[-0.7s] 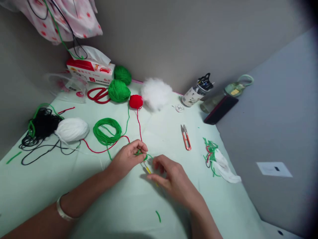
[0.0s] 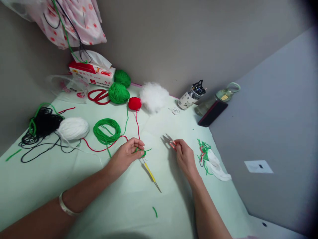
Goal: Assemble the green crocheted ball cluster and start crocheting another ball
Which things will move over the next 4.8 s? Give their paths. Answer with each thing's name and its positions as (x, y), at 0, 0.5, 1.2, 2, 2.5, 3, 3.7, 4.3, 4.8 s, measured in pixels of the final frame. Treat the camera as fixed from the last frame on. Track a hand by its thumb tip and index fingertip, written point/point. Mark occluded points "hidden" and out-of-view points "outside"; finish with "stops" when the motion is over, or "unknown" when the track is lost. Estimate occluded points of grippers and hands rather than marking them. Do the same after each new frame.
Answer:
yellow-handled crochet hook: (150, 173) (150, 173) (150, 173) (175, 171) (198, 172) (215, 166) (206, 178) (201, 164) (194, 165)
orange thread snips: (172, 143) (155, 156) (185, 145) stops
small green crochet piece: (142, 152) (141, 152) (141, 153) (155, 155) (177, 164) (192, 158) (180, 157) (177, 154) (173, 152)
left hand: (147, 152)/(143, 146) (146, 151)/(143, 146) (147, 153)/(145, 151) (163, 158)/(158, 157) (181, 153)/(175, 161) (146, 113)/(150, 106) (182, 159)/(180, 144) (182, 155)/(176, 141) (176, 153)/(174, 141)
right hand: (177, 143)/(172, 144) (155, 156)/(154, 163) (154, 171)/(159, 169) (174, 164)/(170, 163) (177, 171)/(180, 157) (197, 159)/(198, 157) (183, 162)/(188, 162) (180, 156)/(183, 155) (176, 155)/(178, 154)

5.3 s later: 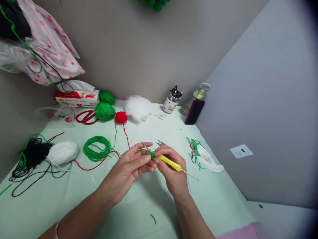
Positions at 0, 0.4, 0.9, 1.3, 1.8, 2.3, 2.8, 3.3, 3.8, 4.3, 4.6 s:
yellow-handled crochet hook: (170, 163) (173, 161) (171, 160) (175, 157) (176, 162) (178, 167) (188, 163) (177, 162) (179, 160) (178, 155) (181, 152)
small green crochet piece: (152, 155) (155, 159) (153, 156) (154, 161) (151, 161) (151, 162) (148, 158) (154, 163) stops
left hand: (152, 155)/(152, 145) (154, 155)/(153, 149) (153, 155)/(152, 147) (154, 158)/(151, 144) (152, 159)/(144, 137) (152, 157)/(152, 144) (152, 155)/(154, 146) (156, 159)/(152, 142) (156, 160)/(153, 144) (155, 157)/(154, 145) (154, 157)/(154, 146)
right hand: (153, 158)/(155, 157) (156, 158)/(160, 158) (155, 156)/(157, 154) (165, 153)/(158, 153) (162, 158)/(157, 160) (162, 162)/(156, 158) (169, 159)/(163, 157) (162, 159)/(157, 157) (165, 157)/(159, 156) (167, 152)/(162, 154) (172, 151)/(166, 157)

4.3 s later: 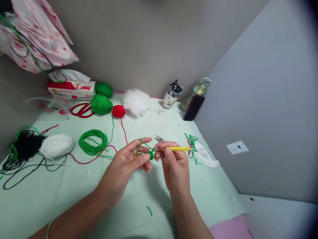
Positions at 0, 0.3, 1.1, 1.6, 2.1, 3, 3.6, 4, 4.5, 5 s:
yellow-handled crochet hook: (177, 149) (180, 146) (186, 157) (176, 165) (176, 150) (186, 157) (182, 151) (178, 153) (176, 145) (179, 150)
left hand: (153, 151)/(152, 139) (151, 151)/(152, 140) (150, 150)/(152, 140) (151, 150)/(153, 142) (152, 152)/(153, 142) (150, 150)/(150, 139) (150, 148)/(151, 140) (152, 151)/(151, 138) (153, 155)/(156, 144) (152, 150)/(151, 140)
right hand: (165, 146)/(160, 148) (171, 145)/(164, 151) (167, 154)/(159, 153) (162, 156)/(155, 152) (165, 148)/(158, 148) (166, 153)/(158, 152) (167, 150)/(160, 151) (163, 151)/(156, 149) (171, 143)/(164, 149) (166, 148)/(161, 150)

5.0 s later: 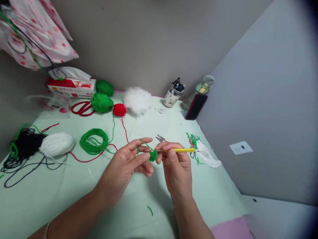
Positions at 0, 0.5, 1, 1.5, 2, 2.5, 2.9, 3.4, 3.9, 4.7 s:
yellow-handled crochet hook: (182, 151) (183, 149) (189, 172) (190, 165) (180, 166) (181, 152) (190, 161) (164, 191) (180, 169) (181, 158)
left hand: (153, 150)/(152, 139) (151, 149)/(152, 141) (152, 152)/(150, 141) (152, 152)/(154, 142) (151, 151)/(154, 143) (152, 152)/(155, 143) (152, 153)/(154, 142) (155, 158)/(152, 140) (156, 156)/(154, 140) (154, 153)/(154, 140)
right hand: (169, 149)/(163, 151) (171, 147)/(165, 151) (169, 162)/(159, 161) (167, 158)/(159, 155) (163, 158)/(156, 154) (167, 149)/(160, 150) (171, 157)/(162, 157) (154, 167)/(146, 161) (158, 161)/(152, 156) (167, 151)/(161, 151)

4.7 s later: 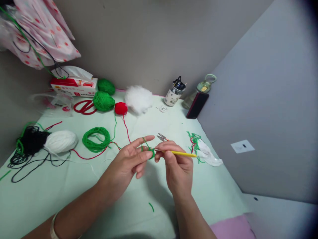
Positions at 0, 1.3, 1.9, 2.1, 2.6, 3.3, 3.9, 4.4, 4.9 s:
yellow-handled crochet hook: (182, 154) (182, 145) (163, 186) (190, 154) (182, 163) (188, 152) (185, 148) (163, 183) (177, 168)
right hand: (168, 148)/(162, 148) (174, 143)/(166, 147) (155, 164)/(148, 157) (170, 154)/(161, 150) (165, 155)/(159, 149) (174, 151)/(165, 151) (174, 148)/(165, 149) (156, 162)/(149, 155) (159, 157)/(152, 153)

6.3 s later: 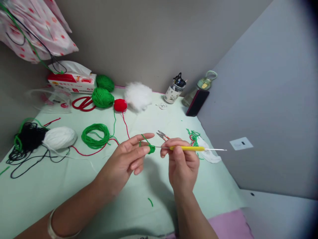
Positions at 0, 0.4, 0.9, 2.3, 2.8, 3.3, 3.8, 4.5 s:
yellow-handled crochet hook: (188, 149) (180, 164) (183, 143) (170, 168) (183, 143) (163, 175) (168, 170) (184, 143)
right hand: (172, 148)/(163, 148) (164, 152)/(157, 147) (173, 142)/(165, 144) (161, 152)/(155, 146) (173, 143)/(163, 145) (157, 157)/(150, 150) (159, 153)/(153, 148) (174, 142)/(166, 144)

